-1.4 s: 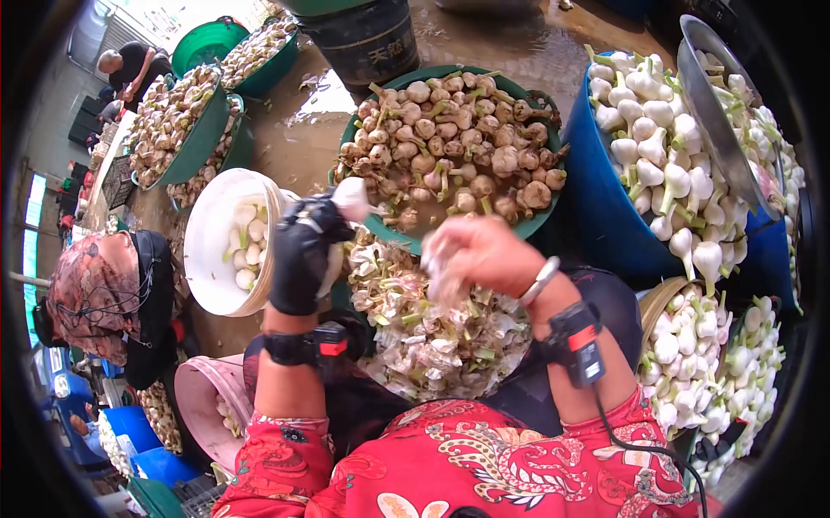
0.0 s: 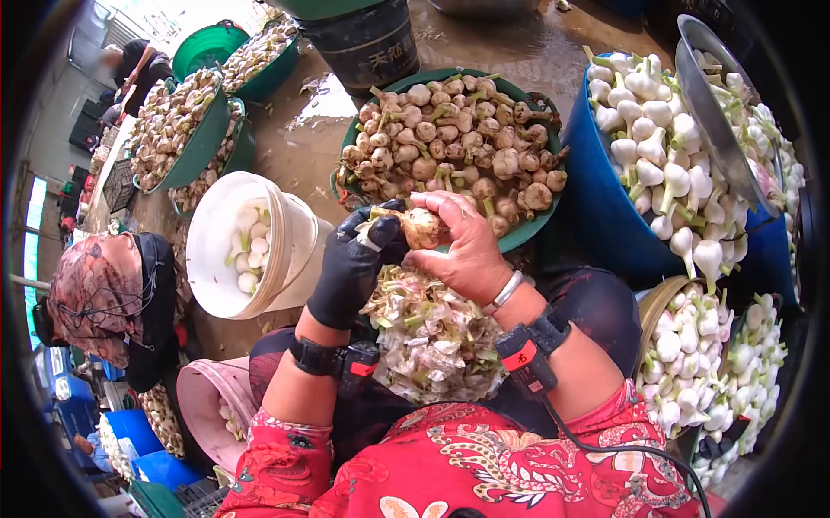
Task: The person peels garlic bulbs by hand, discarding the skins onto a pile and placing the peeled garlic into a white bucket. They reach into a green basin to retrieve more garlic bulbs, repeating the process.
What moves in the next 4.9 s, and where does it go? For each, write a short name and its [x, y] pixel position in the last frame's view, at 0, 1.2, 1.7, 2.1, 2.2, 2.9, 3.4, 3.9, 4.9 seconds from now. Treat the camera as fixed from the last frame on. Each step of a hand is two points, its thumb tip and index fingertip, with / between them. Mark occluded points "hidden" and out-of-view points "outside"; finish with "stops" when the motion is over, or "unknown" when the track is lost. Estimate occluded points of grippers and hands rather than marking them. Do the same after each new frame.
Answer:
garlic bulb: [419, 228] [422, 240] [424, 231] [431, 225] [430, 225] [433, 273] [425, 250] [381, 217] [382, 218]
left hand: [387, 223]/[398, 208] [393, 230]/[401, 213] [386, 224]/[396, 204] [393, 222]/[407, 206] [391, 223]/[405, 207] [402, 254]/[412, 235] [399, 245]/[409, 224] [354, 221]/[367, 210] [366, 237]/[376, 210]
right hand: [415, 256]/[419, 198] [431, 225]/[426, 213] [423, 260]/[425, 204] [419, 258]/[428, 201] [417, 258]/[425, 201] [432, 250]/[417, 269] [433, 225]/[422, 229] [417, 313]/[423, 311] [476, 218]/[465, 217]

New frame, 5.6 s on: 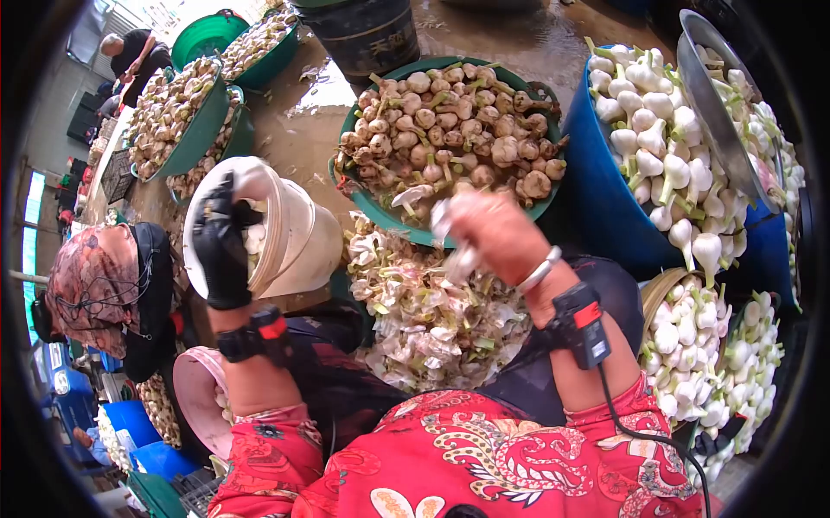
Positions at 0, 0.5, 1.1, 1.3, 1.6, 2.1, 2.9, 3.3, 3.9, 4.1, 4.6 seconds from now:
garlic bulb: hidden hidden hidden [425, 219] [443, 193] [427, 204] [427, 238] [438, 214] [429, 209] [416, 211] [419, 210]
left hand: [244, 207]/[241, 181] [418, 214]/[418, 196] [421, 218]/[421, 210] [426, 211]/[419, 206] [433, 178]/[435, 182] [398, 215]/[405, 207] [394, 222]/[400, 204] [399, 250]/[410, 229] [381, 209]/[394, 194] [390, 208]/[404, 195] [391, 213]/[401, 201]
right hand: [451, 221]/[451, 238] [437, 286]/[447, 280] [498, 163]/[488, 157] [496, 162]/[487, 156] [468, 186]/[469, 165] [423, 217]/[423, 183] [435, 200]/[412, 226] [446, 194]/[427, 189] [425, 211]/[421, 205] [407, 229]/[410, 199] [418, 211]/[413, 195]

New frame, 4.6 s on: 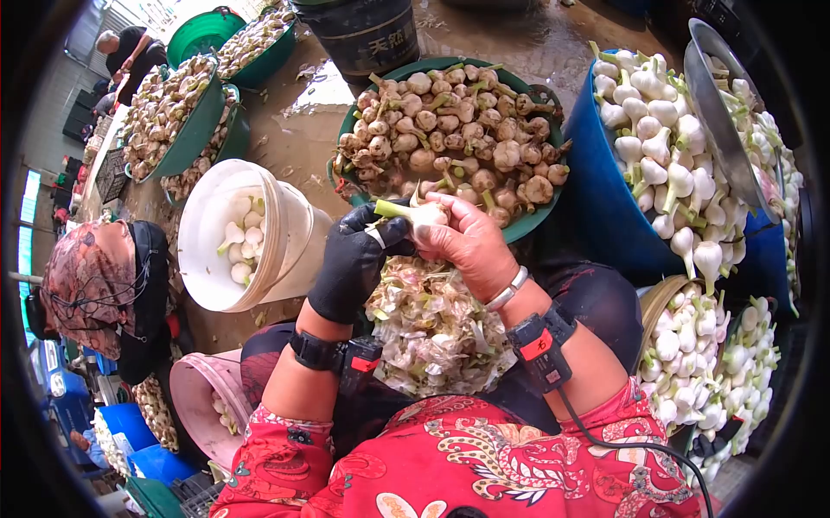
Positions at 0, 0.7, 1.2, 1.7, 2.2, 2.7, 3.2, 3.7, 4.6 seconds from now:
garlic bulb: [427, 220] [435, 244] [428, 242] [438, 226] [392, 205] [417, 228] [376, 199] hidden hidden
left hand: [397, 224]/[407, 209] [400, 251]/[409, 238] [384, 243]/[394, 237] [415, 282]/[418, 257] [367, 203]/[372, 185] [401, 228]/[396, 200] [349, 199]/[365, 189] [339, 200]/[343, 186] [416, 204]/[430, 192]
right hand: [427, 222]/[419, 204] [432, 262]/[424, 256] [442, 242]/[418, 241] [450, 242]/[420, 216] [441, 243]/[429, 247] [436, 235]/[434, 221] [447, 268]/[452, 261] [435, 291]/[422, 287] [429, 239]/[435, 183]

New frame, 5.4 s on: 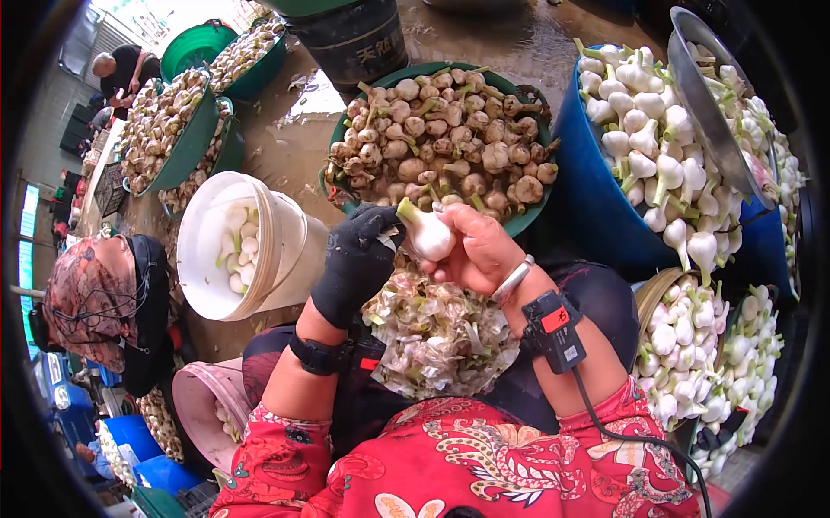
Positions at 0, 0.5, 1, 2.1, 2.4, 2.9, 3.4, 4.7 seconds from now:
garlic bulb: [429, 236] [430, 217] [435, 211] hidden hidden hidden hidden hidden
garlic bulb: hidden hidden hidden hidden hidden [413, 206] [383, 200] [425, 212]
left hand: [395, 230]/[399, 216] [405, 227]/[410, 210] [368, 222]/[367, 188] [247, 205]/[246, 185] [415, 227]/[424, 219] [394, 191]/[401, 203] [360, 204]/[375, 201] [403, 235]/[407, 218]
right hand: [440, 207]/[417, 222] [422, 232]/[426, 206] [424, 226]/[420, 201] [422, 300]/[399, 288] [494, 172]/[481, 163] [423, 241]/[432, 181] [423, 306]/[414, 280] [417, 230]/[424, 188]

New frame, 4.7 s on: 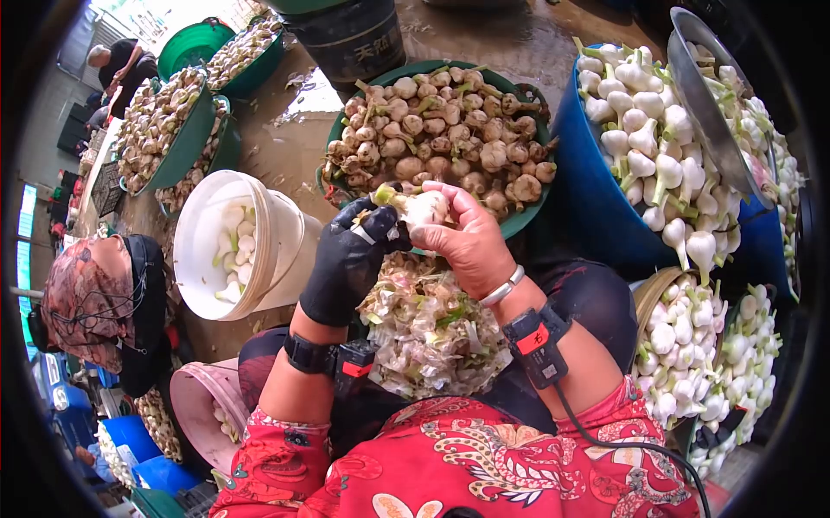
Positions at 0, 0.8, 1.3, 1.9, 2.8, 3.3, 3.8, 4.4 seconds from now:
garlic bulb: [424, 211] [423, 210] [432, 245] [409, 232] hidden hidden hidden hidden
garlic bulb: hidden hidden hidden hidden hidden hidden [411, 214] [425, 205]
left hand: [401, 234]/[406, 216] [397, 231]/[406, 219] [368, 232]/[379, 227] [413, 241]/[410, 207] [381, 213]/[386, 192] [432, 211]/[432, 199] [374, 209]/[388, 189] [392, 218]/[404, 216]
right hand: [416, 229]/[423, 186] [417, 210]/[421, 202] [445, 227]/[414, 246] [424, 214]/[402, 196] [497, 172]/[491, 156] [523, 157]/[514, 139] [409, 247]/[411, 185] [415, 233]/[427, 180]

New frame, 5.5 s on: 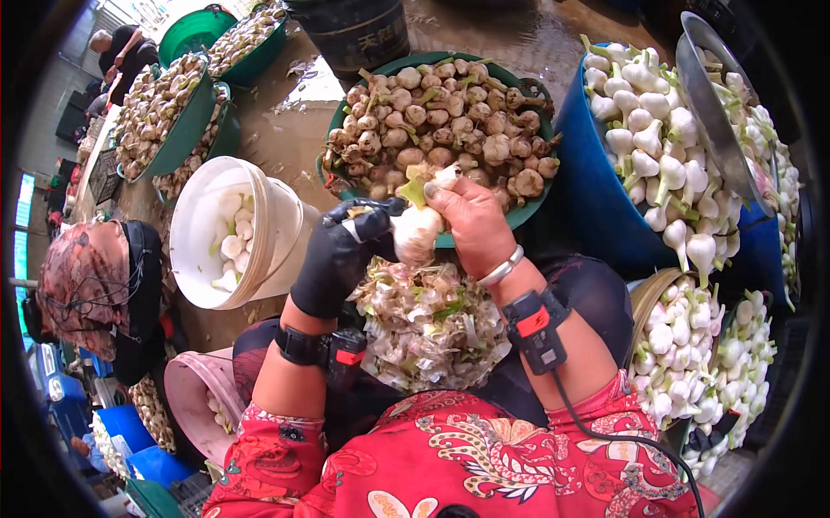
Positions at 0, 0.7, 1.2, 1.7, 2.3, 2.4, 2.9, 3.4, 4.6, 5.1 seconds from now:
garlic bulb: [415, 233] [395, 214] [386, 212] [378, 203] [397, 206] [386, 207] hidden hidden hidden hidden
garlic bulb: hidden hidden hidden hidden hidden hidden hidden [442, 216] [432, 204] [426, 229]
left hand: [387, 224]/[397, 211] [361, 208]/[372, 193] [364, 230]/[375, 199] [361, 227]/[368, 203] [361, 209]/[381, 204] [340, 204]/[366, 198] [371, 206]/[378, 196] [433, 219]/[436, 209] [399, 216]/[408, 211] [387, 224]/[397, 210]
right hand: [429, 192]/[415, 182] [411, 229]/[420, 238] [440, 198]/[439, 176] [430, 208]/[431, 209] [470, 169]/[462, 178] [487, 163]/[481, 170] [455, 247]/[464, 247] [515, 164]/[512, 151] [433, 209]/[427, 185] [431, 212]/[408, 217]

